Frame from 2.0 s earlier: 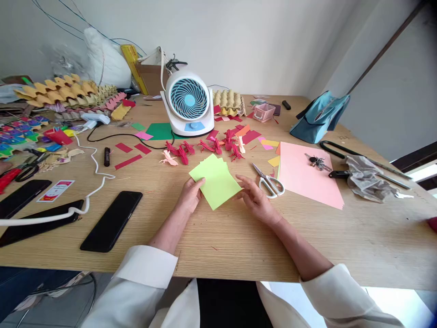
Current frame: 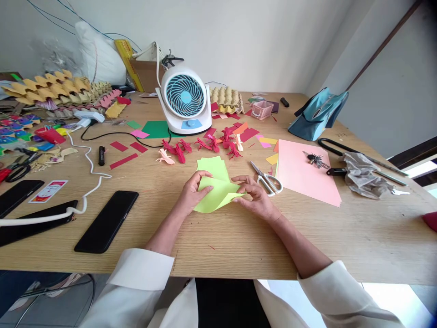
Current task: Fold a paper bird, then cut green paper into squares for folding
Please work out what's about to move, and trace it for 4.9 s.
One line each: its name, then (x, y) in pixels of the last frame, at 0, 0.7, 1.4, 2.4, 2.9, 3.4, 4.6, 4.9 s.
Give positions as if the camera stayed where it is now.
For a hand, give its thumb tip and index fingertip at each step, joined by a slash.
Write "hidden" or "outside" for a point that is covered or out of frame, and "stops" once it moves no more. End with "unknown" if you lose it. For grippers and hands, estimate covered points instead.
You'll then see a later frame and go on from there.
light green paper sheet: (217, 194) (219, 201) (217, 206) (219, 200) (221, 197) stops
left hand: (214, 187)/(211, 178) (216, 192)/(219, 192) (220, 199)/(218, 200) (217, 193)/(212, 196) stops
right hand: (234, 201)/(238, 198) (231, 201)/(236, 200) (226, 205)/(233, 204) (236, 193)/(240, 188) (241, 185)/(240, 183) (243, 184)/(242, 185) stops

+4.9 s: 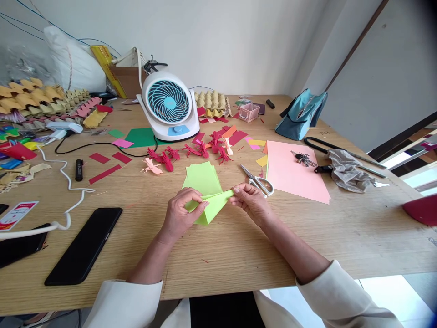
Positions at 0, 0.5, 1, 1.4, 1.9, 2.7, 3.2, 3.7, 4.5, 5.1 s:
light green paper sheet: (212, 204) (211, 204) (208, 205) (206, 208) (205, 220) (207, 227) (208, 228) (205, 222) (203, 223) (200, 227)
left hand: (205, 201)/(201, 206) (204, 199)/(200, 204) (203, 198)/(199, 203) (203, 199)/(199, 202) (205, 207)/(200, 211) (204, 215)/(205, 213) (208, 215)/(212, 219) (223, 251)/(220, 225) (222, 254)/(219, 225) (237, 261)/(225, 224)
right hand: (234, 189)/(234, 191) (234, 189)/(234, 192) (232, 191)/(234, 194) (229, 197)/(231, 197) (231, 210)/(226, 213) (233, 215)/(221, 218) (231, 215)/(222, 222) (227, 220)/(222, 227) (226, 222)/(210, 220) (227, 218)/(212, 222)

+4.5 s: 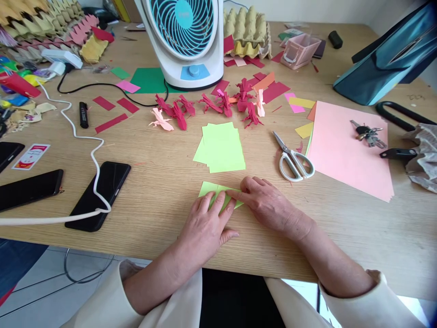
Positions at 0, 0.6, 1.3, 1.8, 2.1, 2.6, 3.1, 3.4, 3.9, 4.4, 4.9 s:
light green paper sheet: (217, 196) (213, 200) (213, 200) (213, 201) (217, 201) (219, 201) (219, 203) (218, 201) (223, 197) (241, 160) (243, 164)
left hand: (235, 231)/(235, 201) (250, 240)/(243, 201) (260, 242)/(243, 200) (257, 251)/(238, 204) (238, 262)/(224, 214) (225, 264)/(216, 221) (225, 266)/(217, 222) (222, 215)/(207, 189) (214, 208)/(206, 171) (238, 167)/(228, 168) (233, 165)/(222, 171)
right hand: (244, 200)/(226, 194) (247, 196)/(228, 197) (243, 197)/(230, 199) (246, 195)/(230, 197) (250, 194)/(230, 194) (215, 264)/(207, 224) (253, 218)/(253, 190) (237, 204)/(235, 182) (236, 203)/(233, 184) (247, 174)/(251, 174) (236, 183)/(246, 189)

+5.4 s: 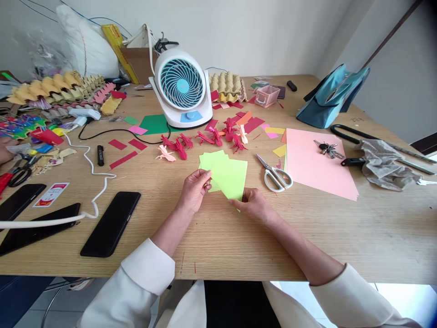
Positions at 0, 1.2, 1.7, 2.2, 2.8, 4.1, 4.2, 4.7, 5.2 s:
light green paper sheet: (230, 179) (216, 157) (225, 160) (226, 162) (235, 170) (226, 174) (224, 174) (220, 170) (213, 167)
white-handled scissors: (274, 174) (274, 174) (274, 174) (274, 174) (274, 174) (274, 174) (274, 174) (270, 172) (256, 165)
left hand: (213, 173)/(208, 178) (220, 169)/(213, 172) (222, 173)/(217, 173) (223, 174)/(218, 174) (227, 177)/(222, 173) (219, 171)/(220, 165) (218, 170)/(218, 164) (215, 169)/(214, 159) (211, 166)/(206, 152)

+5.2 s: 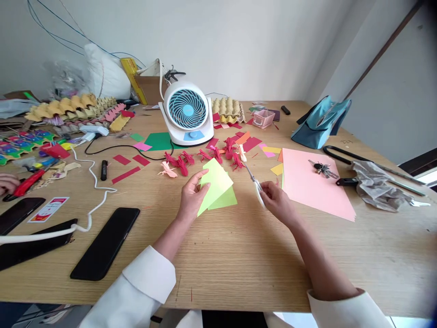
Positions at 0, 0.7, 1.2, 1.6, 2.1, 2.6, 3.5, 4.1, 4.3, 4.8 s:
light green paper sheet: (214, 185) (205, 175) (212, 176) (214, 178) (213, 180) stops
white-handled scissors: (255, 183) (243, 209) (243, 209) (242, 209) stops
left hand: (212, 184)/(208, 170) (207, 180)/(196, 159) (212, 184)/(210, 172) (215, 187)/(214, 178) (216, 189)/(213, 171) stops
right hand: (257, 190)/(260, 193) (237, 213)/(246, 223) (237, 211)/(240, 222) (236, 212)/(240, 223) (233, 212)/(240, 224) (233, 213)/(240, 224) (232, 216)/(240, 224) stops

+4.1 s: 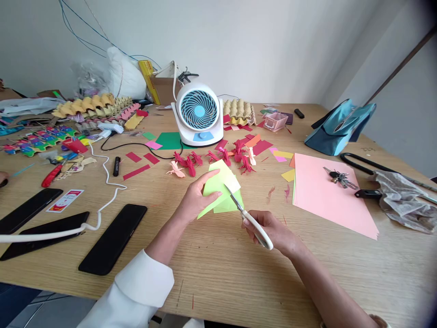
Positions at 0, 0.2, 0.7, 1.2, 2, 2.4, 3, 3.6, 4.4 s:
light green paper sheet: (219, 185) (220, 184) (221, 187) (224, 189) (224, 190) (223, 188) (221, 189) (225, 192) (223, 194)
left hand: (222, 193)/(219, 171) (223, 192)/(220, 171) (225, 193)/(222, 172) (227, 197)/(224, 174) (227, 198)/(221, 169) (227, 198)/(221, 169) (228, 195)/(220, 170) (231, 201)/(225, 172) (229, 193)/(223, 184)

